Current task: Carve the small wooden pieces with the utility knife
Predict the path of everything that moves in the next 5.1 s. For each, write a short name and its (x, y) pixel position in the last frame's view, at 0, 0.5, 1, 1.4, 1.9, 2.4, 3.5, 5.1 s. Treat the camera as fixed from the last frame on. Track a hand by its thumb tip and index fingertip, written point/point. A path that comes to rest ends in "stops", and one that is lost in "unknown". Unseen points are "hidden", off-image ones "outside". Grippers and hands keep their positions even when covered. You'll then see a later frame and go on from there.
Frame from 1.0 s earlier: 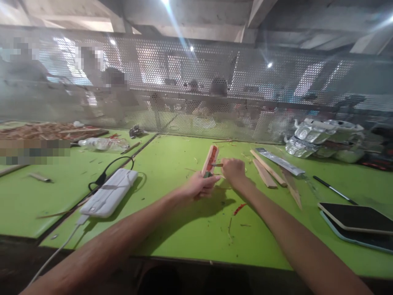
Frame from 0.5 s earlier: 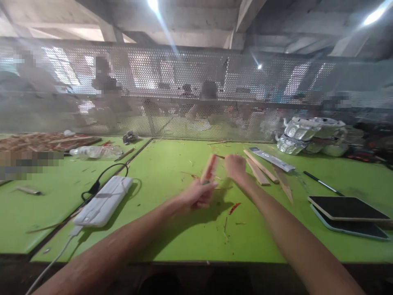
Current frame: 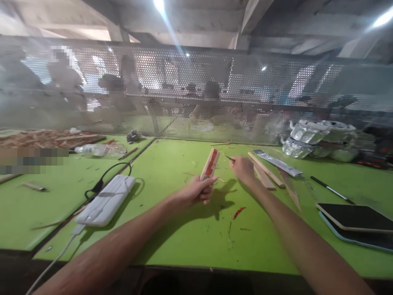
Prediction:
small wooden slat with red markings: (209, 166) (207, 166) (210, 172) (212, 175) (213, 177) (211, 168) (221, 179) (209, 170)
slim utility knife: (232, 160) (213, 171) (218, 167) (221, 165) (219, 167) (228, 158) (229, 161) hidden
left hand: (220, 178)/(210, 181) (219, 182)/(214, 180) (223, 187)/(214, 185) (226, 186)/(213, 186) (223, 189)/(211, 188) (221, 182)/(210, 181) (229, 191)/(218, 190) (223, 185)/(211, 182)
right hand: (232, 161)/(232, 162) (218, 171)/(217, 175) (224, 165)/(223, 171) (228, 165)/(226, 168) (230, 167)/(228, 169) (231, 161)/(230, 162) (235, 166)/(234, 168) unknown

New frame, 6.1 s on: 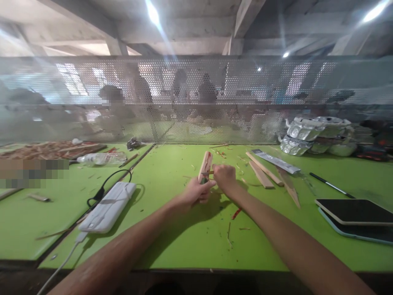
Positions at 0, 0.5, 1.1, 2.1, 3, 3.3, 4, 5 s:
small wooden slat with red markings: (204, 169) (206, 172) (215, 178) (205, 172) (206, 168) (208, 172) (225, 179) (203, 167)
slim utility knife: (211, 172) (212, 170) (225, 161) (215, 166) (215, 168) (217, 170) (240, 161) (215, 166)
left hand: (220, 182)/(211, 182) (223, 187)/(208, 187) (231, 193)/(216, 193) (220, 176)/(207, 184) (218, 175)/(208, 183) (222, 181)/(208, 186) (234, 195)/(222, 202) (218, 178)/(206, 179)
right hand: (217, 169)/(216, 174) (221, 166)/(219, 171) (233, 165)/(230, 168) (221, 166)/(220, 170) (219, 170)/(218, 171) (223, 166)/(221, 169) (243, 165)/(242, 165) (222, 165)/(219, 168)

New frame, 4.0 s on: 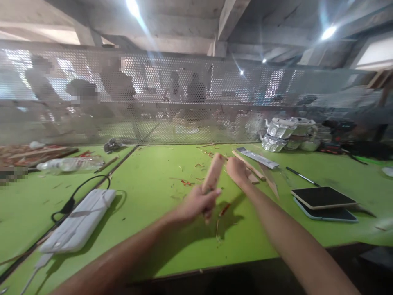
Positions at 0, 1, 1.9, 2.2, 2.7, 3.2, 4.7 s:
small wooden slat with red markings: (212, 177) (190, 167) (198, 175) (201, 171) (195, 171) (195, 174) (203, 216)
slim utility knife: (227, 159) (202, 165) (208, 159) (218, 154) (209, 162) (208, 162) hidden
left hand: (221, 192)/(210, 200) (205, 177)/(194, 178) (215, 185)/(200, 190) (216, 184)/(201, 190) (210, 177)/(197, 185) (209, 179)/(199, 185) (210, 213)/(192, 223)
right hand: (229, 163)/(228, 163) (209, 164)/(207, 167) (214, 159)/(212, 163) (220, 159)/(218, 162) (215, 161)/(213, 164) (215, 161)/(213, 165) unknown

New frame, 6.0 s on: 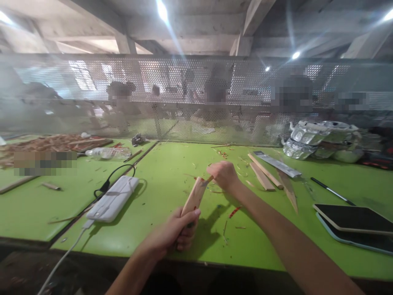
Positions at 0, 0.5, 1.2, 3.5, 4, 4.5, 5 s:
small wooden slat with red markings: (192, 202) (192, 204) (191, 202) (194, 159) (197, 162) (198, 164) (199, 165)
slim utility knife: (209, 179) (209, 179) (204, 180) (218, 155) (218, 156) (213, 164) (216, 165)
left hand: (204, 210)/(191, 220) (210, 224)/(190, 226) (203, 207)/(194, 221) (204, 167)/(197, 171) (204, 173)/(195, 172) unknown
right hand: (213, 171)/(212, 177) (214, 169)/(213, 176) (210, 176)/(207, 180) (216, 158)/(218, 163) (217, 158)/(213, 157) (213, 163)/(211, 165) (213, 163)/(212, 165)

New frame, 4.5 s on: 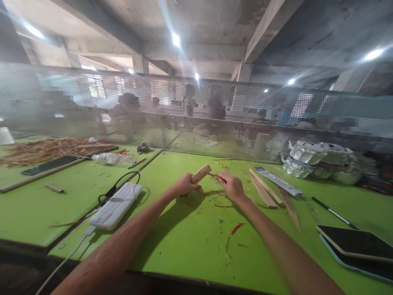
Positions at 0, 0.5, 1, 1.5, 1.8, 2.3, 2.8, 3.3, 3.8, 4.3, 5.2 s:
small wooden slat with red markings: (201, 175) (202, 177) (209, 182) (203, 180) (202, 181) (209, 185) (203, 179) stops
slim utility knife: (216, 176) (218, 178) (236, 172) (220, 177) (222, 177) (237, 170) (221, 176) (218, 177) (233, 171) (218, 175) (228, 169)
right hand: (216, 175)/(213, 178) (215, 176)/(214, 177) (232, 172)/(231, 172) (216, 175)/(215, 177) (216, 176)/(216, 180) (231, 168)/(230, 169) (216, 174)/(214, 177) (214, 175)/(212, 178) (230, 165)/(228, 172) (216, 175)/(212, 176) (227, 167)/(224, 170)

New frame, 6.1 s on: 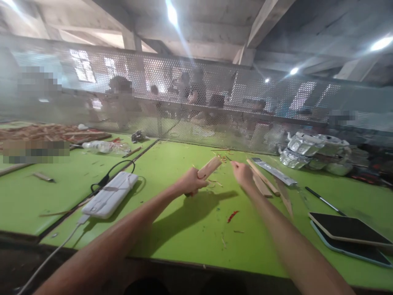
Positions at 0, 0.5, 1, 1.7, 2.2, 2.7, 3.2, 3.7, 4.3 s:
small wooden slat with red markings: (207, 170) (196, 174) (192, 180) (190, 185) (189, 187) (190, 186) (190, 187) (190, 187) (194, 180)
slim utility knife: (234, 163) (219, 170) (215, 176) (210, 184) (208, 183) (208, 184) (210, 186) (214, 185) (216, 181)
left hand: (205, 183)/(200, 184) (192, 185)/(185, 183) (179, 189)/(176, 188) (175, 194)/(180, 193) (174, 195)/(177, 196) (173, 193)/(174, 195) (173, 193)/(174, 194) (173, 194)/(173, 191) (183, 190)/(181, 188)
right hand: (229, 160)/(228, 166) (211, 169)/(210, 171) unknown

